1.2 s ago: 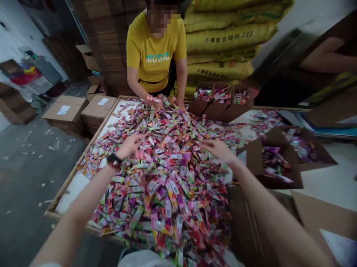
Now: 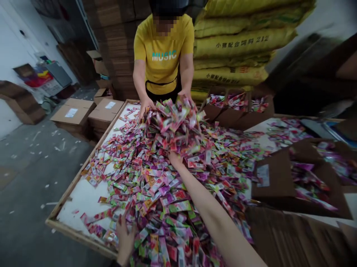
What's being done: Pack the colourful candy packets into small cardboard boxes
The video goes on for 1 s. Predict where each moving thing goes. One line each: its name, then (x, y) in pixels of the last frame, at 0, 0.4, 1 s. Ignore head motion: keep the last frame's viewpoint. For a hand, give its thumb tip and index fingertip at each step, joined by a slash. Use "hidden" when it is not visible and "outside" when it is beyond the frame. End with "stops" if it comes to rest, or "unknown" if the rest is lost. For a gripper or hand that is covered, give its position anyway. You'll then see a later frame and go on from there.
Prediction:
left hand: (131, 220)/(126, 211) outside/(159, 231) (168, 246)/(170, 233)

